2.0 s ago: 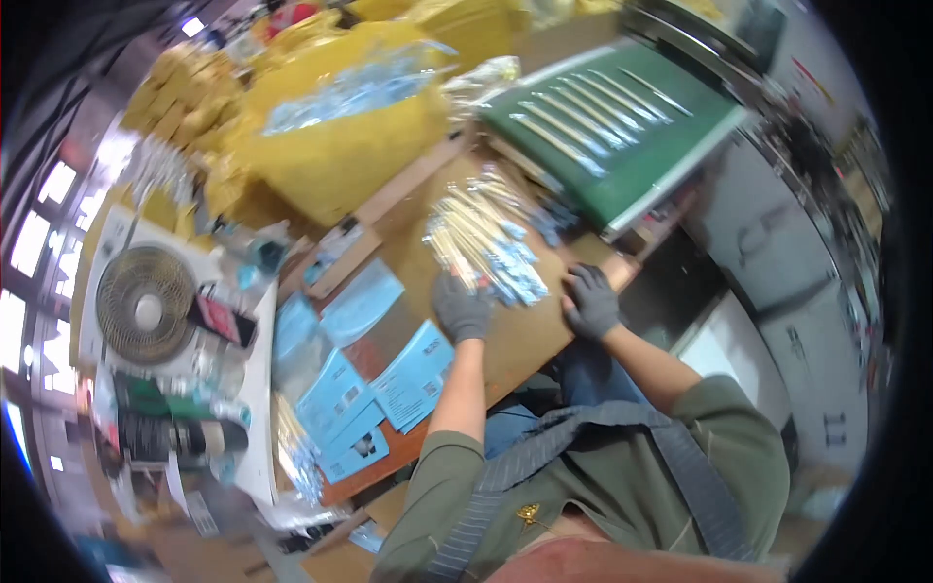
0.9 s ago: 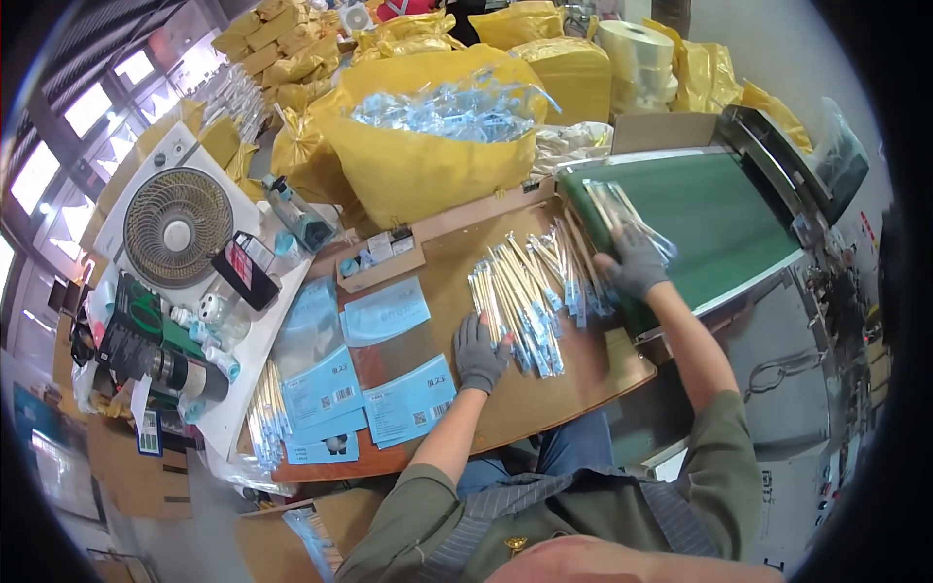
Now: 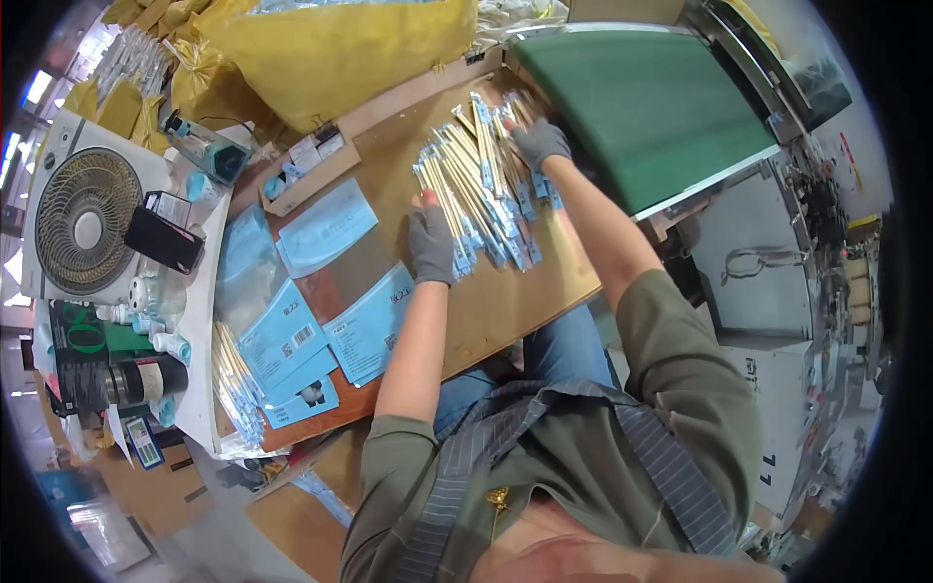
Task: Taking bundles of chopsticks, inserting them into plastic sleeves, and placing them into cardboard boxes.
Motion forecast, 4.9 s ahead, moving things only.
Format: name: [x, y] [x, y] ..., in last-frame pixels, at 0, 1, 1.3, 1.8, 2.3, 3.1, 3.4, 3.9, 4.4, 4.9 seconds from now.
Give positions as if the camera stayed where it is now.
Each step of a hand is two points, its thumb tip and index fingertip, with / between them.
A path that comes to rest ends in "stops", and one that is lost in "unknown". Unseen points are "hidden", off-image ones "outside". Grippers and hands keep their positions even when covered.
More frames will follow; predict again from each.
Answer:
bundle of wrapped chopsticks: [478, 187] [479, 186] [477, 191] [472, 196] [462, 199] [518, 395] [514, 412] [504, 413] [515, 412] [501, 396]
blue plastic sleeve: [350, 280] [350, 280] [350, 280] [350, 280] [350, 280] [350, 280] [349, 285] [361, 282] [388, 278] [392, 280]
left hand: [436, 193]/[425, 194] [442, 199]/[427, 192] [424, 198]/[425, 194] [441, 173]/[437, 176] [453, 173]/[445, 164] [488, 351]/[518, 329] [374, 369]/[360, 344] [362, 350]/[347, 357] [380, 312]/[373, 318] [435, 317]/[430, 307]
right hand: [507, 125]/[542, 125] [491, 155]/[500, 149] [482, 141]/[469, 129] [457, 159]/[490, 147] [445, 178]/[442, 176] [485, 349]/[462, 341] [489, 339]/[491, 347] [463, 355]/[457, 362] [471, 358]/[457, 355] [453, 342]/[424, 320]

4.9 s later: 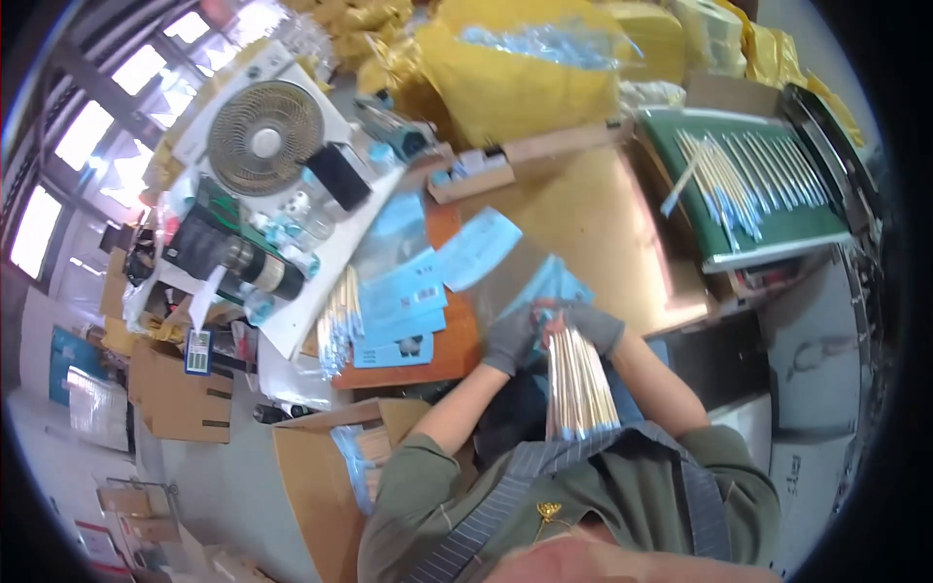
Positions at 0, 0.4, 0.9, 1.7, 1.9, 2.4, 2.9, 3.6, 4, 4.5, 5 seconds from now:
bundle of wrapped chopsticks: [577, 382] [576, 374] [578, 383] [544, 331] [400, 370] [369, 501] hidden hidden hidden hidden hidden
blue plastic sleeve: [513, 277] [510, 263] [547, 319] [541, 319] [473, 356] [372, 511] hidden hidden hidden hidden hidden
blue plastic sleeve: hidden hidden [479, 246] [479, 246] [479, 246] [479, 246] [479, 246] [539, 291] [547, 310] [533, 289] [505, 211]
left hand: [540, 313]/[537, 308] [530, 305]/[529, 291] [563, 399]/[571, 378] [546, 322]/[544, 276] [386, 381]/[413, 350] [364, 532]/[370, 520] [454, 360]/[450, 347] [547, 332]/[534, 340] [566, 302]/[558, 312] [572, 323]/[560, 324] [488, 327]/[484, 314]
right hand: [554, 319]/[534, 304] [552, 318]/[533, 303] [599, 384]/[584, 387] [524, 269]/[518, 261] [472, 448]/[452, 447] [485, 389]/[468, 377] [569, 395]/[568, 393] [565, 339]/[568, 349] [593, 312]/[602, 317] [560, 322]/[560, 309] [505, 306]/[512, 262]

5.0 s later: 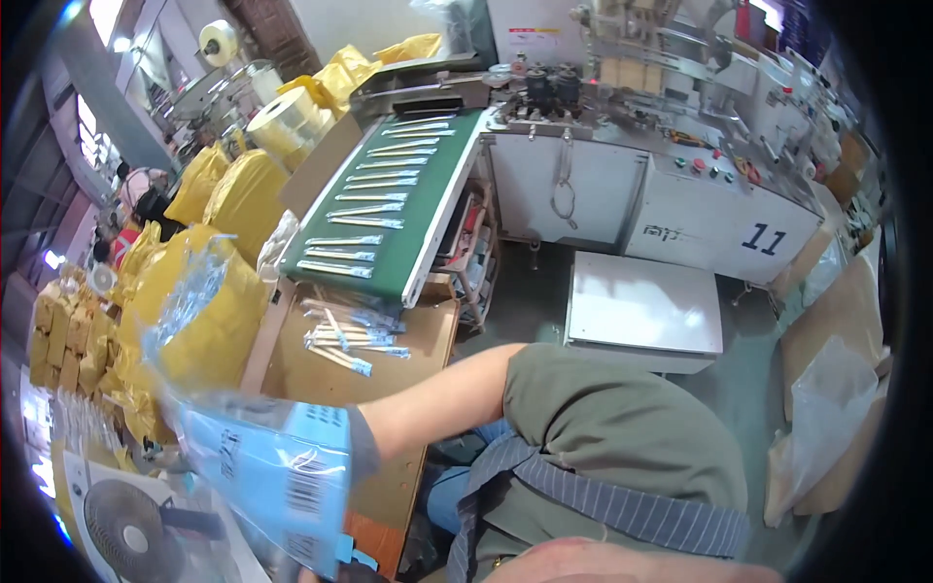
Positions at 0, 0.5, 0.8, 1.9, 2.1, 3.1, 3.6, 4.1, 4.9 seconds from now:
blue plastic sleeve: [255, 459] [288, 471] [282, 451] [282, 451] [282, 451] [282, 451] [282, 451] [319, 420] [302, 445]
bundle of wrapped chopsticks: [353, 338] [353, 338] [362, 332] [345, 360] [338, 360] [330, 380] [447, 422] [455, 450] [307, 432]
left hand: [306, 538]/[301, 532] [321, 498]/[315, 501] [370, 415]/[320, 412] [356, 393]/[333, 388] [329, 380]/[319, 388] [362, 390]/[326, 371] [320, 397]/[299, 407] [397, 443]/[375, 427] [288, 495]/[294, 493]
right hand: [310, 513]/[280, 490] [313, 466]/[312, 470] [341, 325]/[350, 297] [364, 265]/[356, 241] [339, 327]/[335, 294] [340, 404]/[301, 360] [395, 385]/[388, 394] [377, 416]/[363, 424] [268, 382]/[263, 383]

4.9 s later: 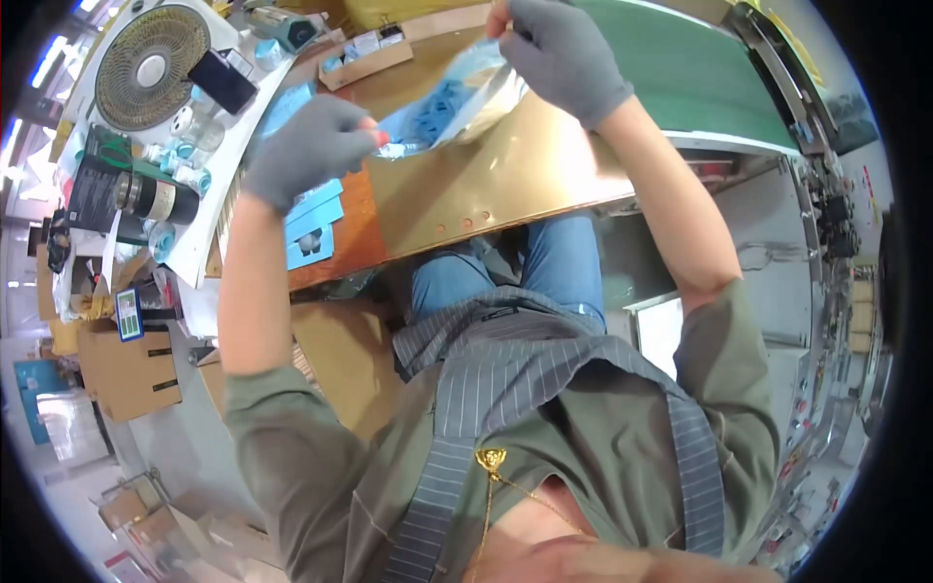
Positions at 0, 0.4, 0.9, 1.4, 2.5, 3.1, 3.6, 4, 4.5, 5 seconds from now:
blue plastic sleeve: [445, 109] [398, 148] [275, 415] [345, 456] hidden hidden hidden hidden hidden hidden
bundle of wrapped chopsticks: [466, 105] [431, 157] [255, 403] [345, 455] hidden hidden hidden hidden hidden hidden
stack of blue plastic sleeves: [306, 204] [306, 204] [306, 204] [306, 204] [306, 204] [306, 204] [333, 179] [317, 191] [313, 183] [313, 183]
small pile of wrapped chopsticks: [233, 252] [233, 252] [233, 252] [233, 252] [233, 252] [237, 251] [272, 215] [240, 242] stops
left hand: [345, 140]/[349, 145] [509, 108]/[538, 132] [234, 422]/[248, 398] [352, 440]/[346, 441] [328, 175]/[284, 179] [262, 203]/[243, 214] [262, 202]/[258, 222] [261, 213]/[254, 211] [365, 170]/[357, 157] [523, 104]/[491, 92]
right hand: [489, 29]/[481, 25] [308, 266]/[309, 254] [306, 293]/[258, 262] [362, 240]/[341, 220] [596, 179]/[616, 153] [360, 166]/[367, 175] [343, 164]/[355, 171] [339, 178]/[365, 168] [405, 187]/[413, 174] [567, 128]/[579, 106]

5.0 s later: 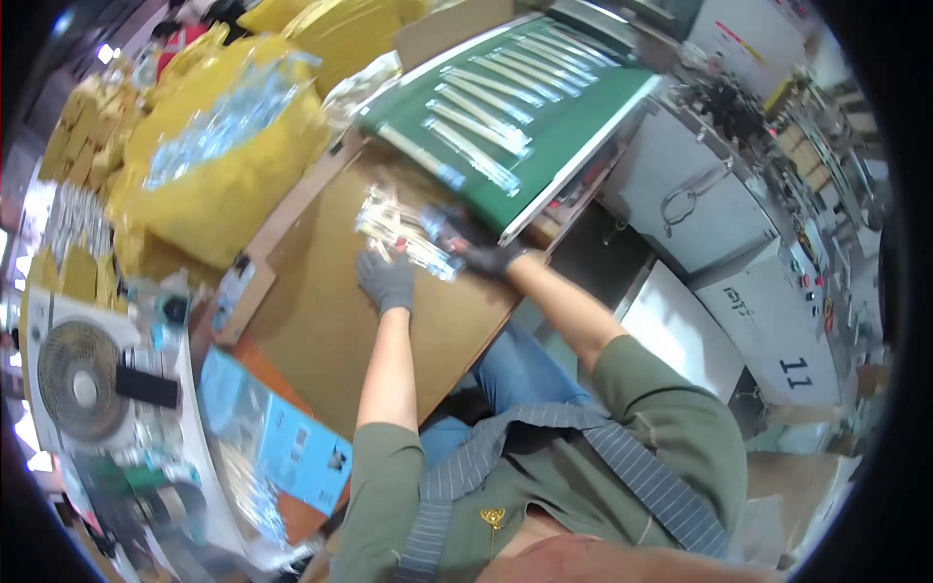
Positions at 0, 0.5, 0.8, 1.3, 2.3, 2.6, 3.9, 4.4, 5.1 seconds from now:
bundle of wrapped chopsticks: [408, 236] [365, 287] stops
left hand: [393, 250]/[361, 253] [340, 305]/[337, 294] [308, 358]/[293, 359] [336, 331]/[317, 330] [343, 308]/[322, 306] [348, 309]/[333, 312] [278, 435]/[275, 438] [257, 437]/[254, 442] [272, 442]/[262, 433]
right hand: [443, 247]/[441, 215] [410, 323]/[402, 289] [459, 343]/[456, 304] unknown

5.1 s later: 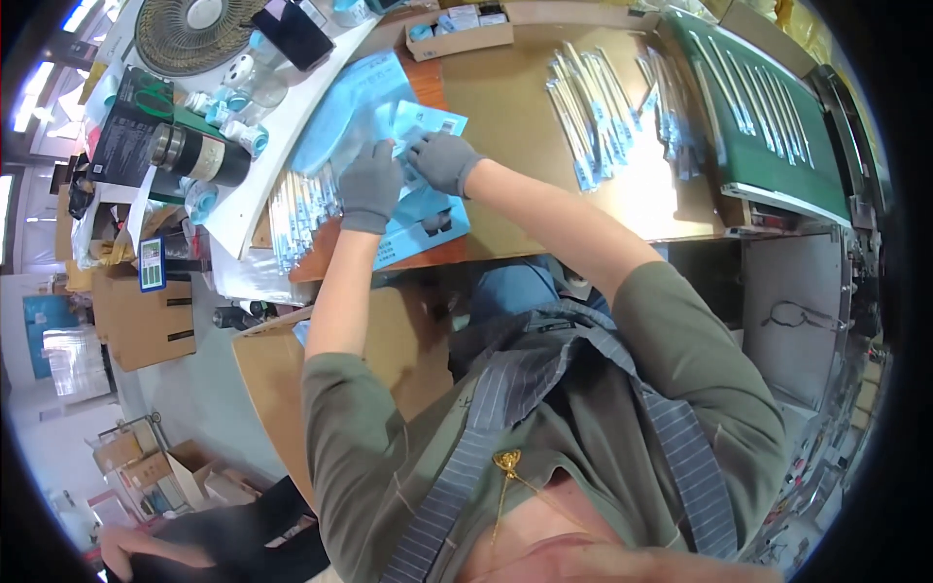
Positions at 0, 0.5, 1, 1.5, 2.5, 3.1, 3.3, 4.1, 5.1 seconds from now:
bundle of wrapped chopsticks: [593, 114] [593, 114] [593, 114] [593, 114] [635, 74] [621, 269] [613, 278] [577, 303] [579, 328]
blue plastic sleeve: [386, 134] [395, 114] [451, 104] [456, 144] [456, 144] [456, 144] [445, 156] [478, 160] [578, 290]
left hand: [392, 160]/[391, 144] [349, 141]/[348, 128] [437, 146]/[452, 121] [596, 112]/[549, 89] [642, 89]/[618, 50] [589, 235]/[573, 213] [501, 212]/[487, 187] [534, 201]/[523, 200] [554, 354]/[565, 332]
right hand: [418, 164]/[414, 155] [368, 158]/[357, 156] [464, 109]/[455, 104] [696, 76]/[718, 80] [631, 75]/[613, 65] [634, 204]/[610, 192] [622, 203]/[602, 193] [545, 220]/[520, 188] [599, 336]/[590, 324]

